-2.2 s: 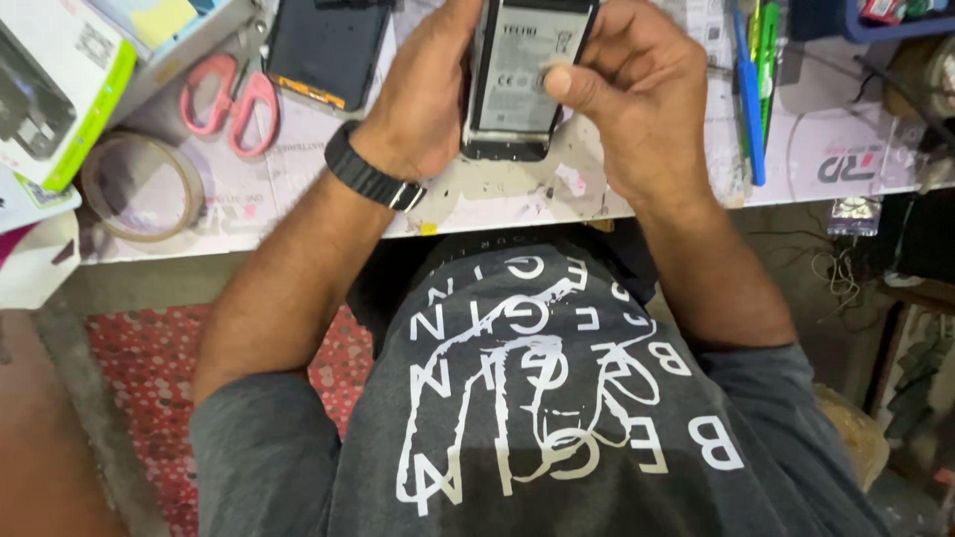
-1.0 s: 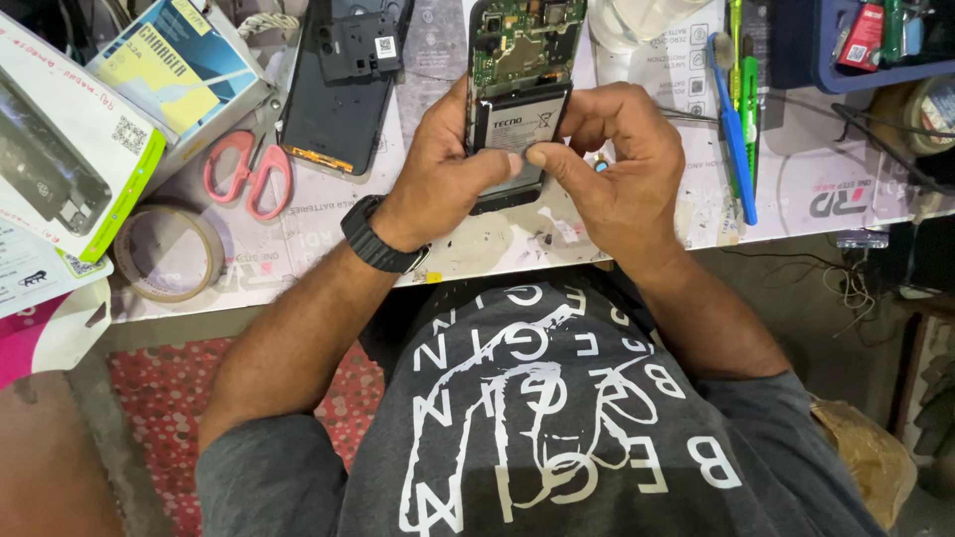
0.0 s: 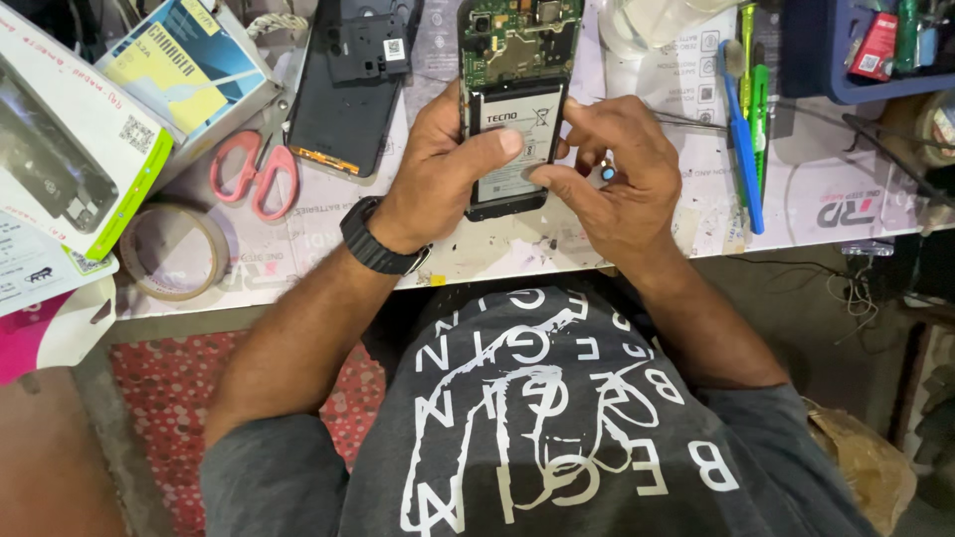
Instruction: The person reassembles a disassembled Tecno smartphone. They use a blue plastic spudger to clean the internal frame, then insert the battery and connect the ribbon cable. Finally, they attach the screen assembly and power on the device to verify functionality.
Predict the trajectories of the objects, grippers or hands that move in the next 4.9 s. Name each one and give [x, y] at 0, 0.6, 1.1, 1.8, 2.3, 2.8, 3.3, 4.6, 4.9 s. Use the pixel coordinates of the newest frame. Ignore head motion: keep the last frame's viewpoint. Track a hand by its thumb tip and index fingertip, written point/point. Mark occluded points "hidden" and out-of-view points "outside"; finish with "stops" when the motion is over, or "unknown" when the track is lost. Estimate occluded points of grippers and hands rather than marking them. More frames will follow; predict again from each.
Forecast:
opened Tecno smartphone: [513, 98] [510, 97] [506, 126] [497, 105] [498, 109] [500, 113] [514, 120] [523, 105] [530, 82]
grey Tecno phone battery: [512, 146] [509, 142] [507, 149] [497, 150] [497, 156] [498, 160] [507, 157] [527, 151] [534, 134]
left hand: [513, 141]/[534, 93] [517, 133]/[528, 83] [491, 112]/[529, 109] [516, 130]/[527, 94] [522, 140]/[529, 103] [523, 141]/[530, 106] [519, 155]/[529, 113] [494, 99]/[496, 45] [502, 68]/[515, 5]
right hand: [530, 172]/[569, 105] [525, 176]/[583, 77] [531, 162]/[554, 91] [520, 187]/[542, 87] [518, 187]/[534, 88] [516, 189]/[533, 96] [525, 160]/[555, 106] [551, 134]/[574, 101] [555, 106]/[566, 53]

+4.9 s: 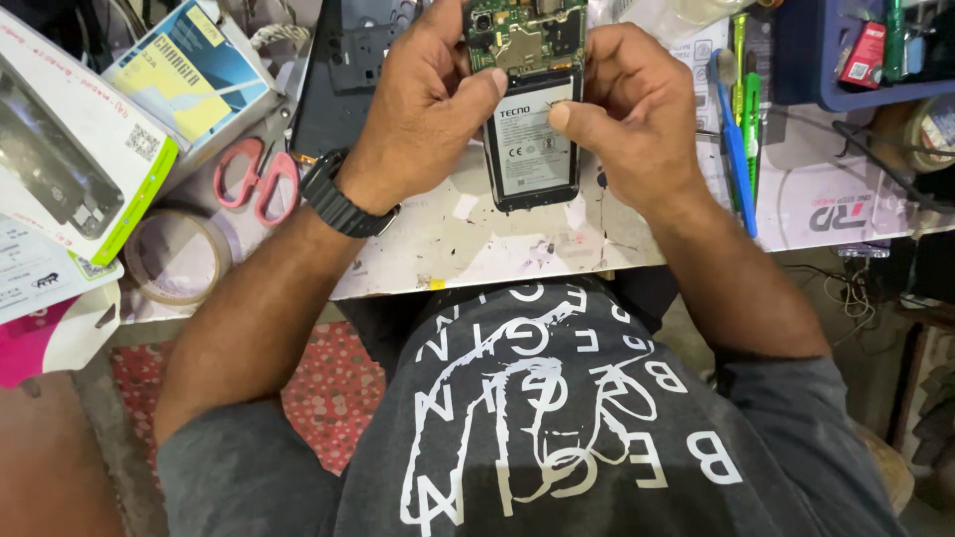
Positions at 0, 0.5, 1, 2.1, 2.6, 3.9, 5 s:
opened Tecno smartphone: [528, 90] [517, 91] [518, 97] [516, 99] [520, 100] [536, 104] [513, 51]
grey Tecno phone battery: [533, 140] [521, 142] [516, 147] [512, 148] [515, 151] [535, 123] [511, 111]
left hand: [501, 76]/[513, 14] [497, 78]/[501, 6] [499, 83]/[501, 28] [506, 109]/[504, 13] [510, 110]/[507, 17] [508, 118]/[481, 112] [478, 56]/[515, 37]
right hand: [553, 112]/[564, 60] [539, 109]/[550, 76] [535, 92]/[531, 62] [529, 110]/[522, 73] [544, 108]/[553, 68] [545, 145]/[543, 82] [527, 130]/[517, 77]

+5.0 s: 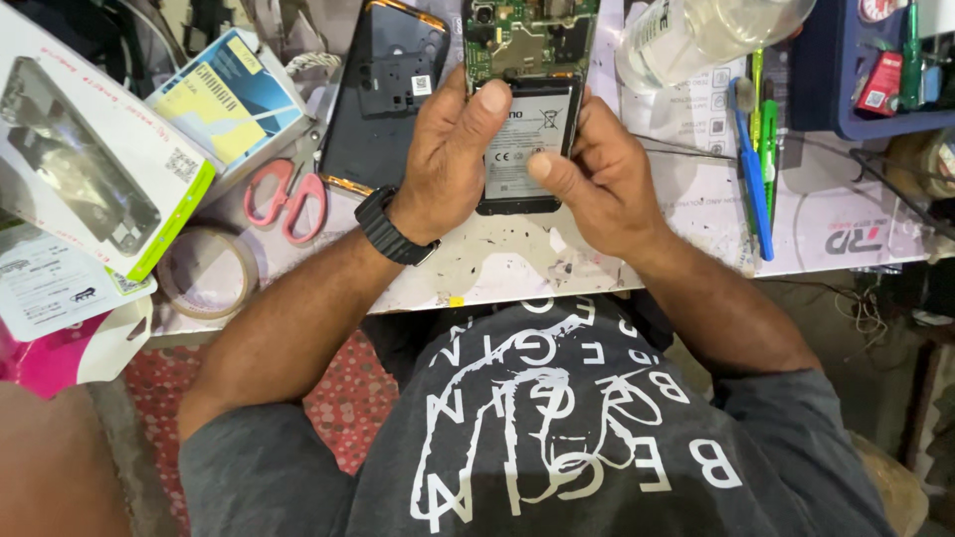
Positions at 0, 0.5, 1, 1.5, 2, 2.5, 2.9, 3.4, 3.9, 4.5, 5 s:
opened Tecno smartphone: [527, 90] [532, 107] [533, 108] [528, 104] [524, 101] [526, 105] [535, 101] [529, 104] [524, 106] stops
left hand: [493, 95]/[529, 76] [503, 112]/[530, 71] [507, 116]/[525, 73] [511, 123]/[535, 88] [497, 106]/[524, 92] [504, 108]/[529, 90] [499, 97]/[515, 70] [504, 101]/[501, 80] [499, 102]/[496, 72] [499, 98]/[487, 83] [496, 99]/[487, 81]
right hand: [539, 162]/[530, 112] [554, 98]/[530, 78] [550, 104]/[534, 93] [563, 104]/[558, 88] [559, 111]/[564, 98] [559, 114]/[568, 103] [567, 113]/[571, 100] [561, 116]/[565, 100] [554, 118]/[561, 105] stops

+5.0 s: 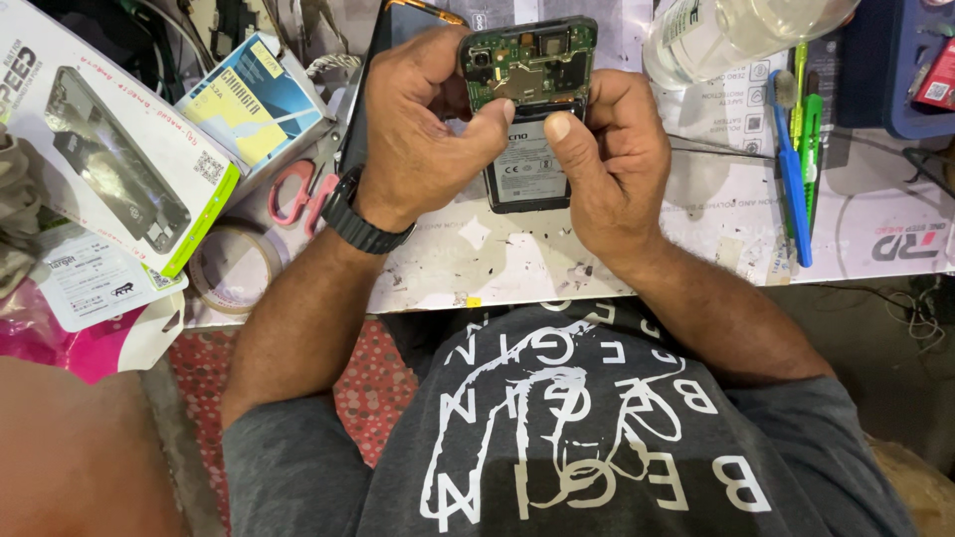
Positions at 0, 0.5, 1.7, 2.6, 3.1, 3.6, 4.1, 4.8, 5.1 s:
opened Tecno smartphone: [527, 112] [525, 114] [519, 112] [517, 115] [535, 106] [558, 116] [551, 118] [536, 103] [534, 112]
grey Tecno phone battery: [527, 160] [527, 162] [521, 160] [520, 162] [536, 154] [553, 164] [547, 165] [541, 151] [540, 156]
left hand: [504, 104]/[494, 86] [501, 106]/[488, 85] [484, 109]/[491, 87] [499, 91]/outside [509, 104]/[506, 42] [536, 134]/[521, 72] [530, 128]/[524, 71] [515, 92]/[511, 53] [515, 92]/[507, 60]
right hand: [559, 124]/[569, 112] [554, 123]/[564, 111] [548, 114]/[555, 107] [544, 119]/[555, 104] [562, 107]/[570, 86] [556, 111]/[566, 82] [551, 108]/[557, 73] [575, 91]/[553, 80] [564, 103]/[552, 94]

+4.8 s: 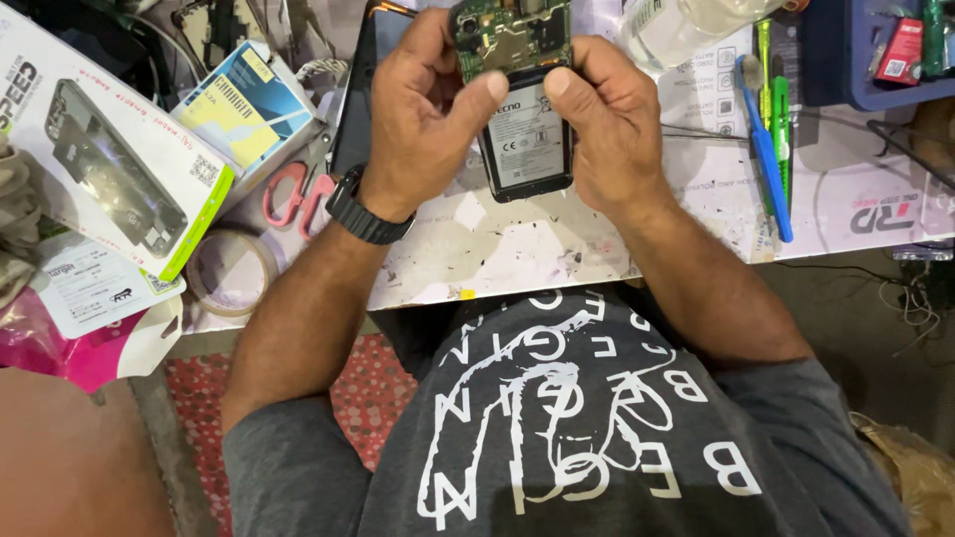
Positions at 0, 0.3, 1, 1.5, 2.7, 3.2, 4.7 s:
opened Tecno smartphone: [519, 90] [517, 99] [520, 104] [503, 61] [490, 93] [500, 106] [502, 110]
grey Tecno phone battery: [527, 137] [526, 142] [526, 149] [519, 106] hidden hidden hidden
left hand: [498, 79]/[491, 41] [498, 81]/[489, 48] [504, 87]/[497, 46] [482, 54]/[471, 21] [485, 54]/[496, 20] [495, 60]/[511, 48] [496, 68]/[505, 38]
right hand: [556, 76]/[535, 66] [547, 88]/[534, 81] [548, 83]/[540, 89] [489, 158]/[558, 8] [524, 122]/[515, 81] [532, 113]/[533, 95] [534, 116]/[535, 99]

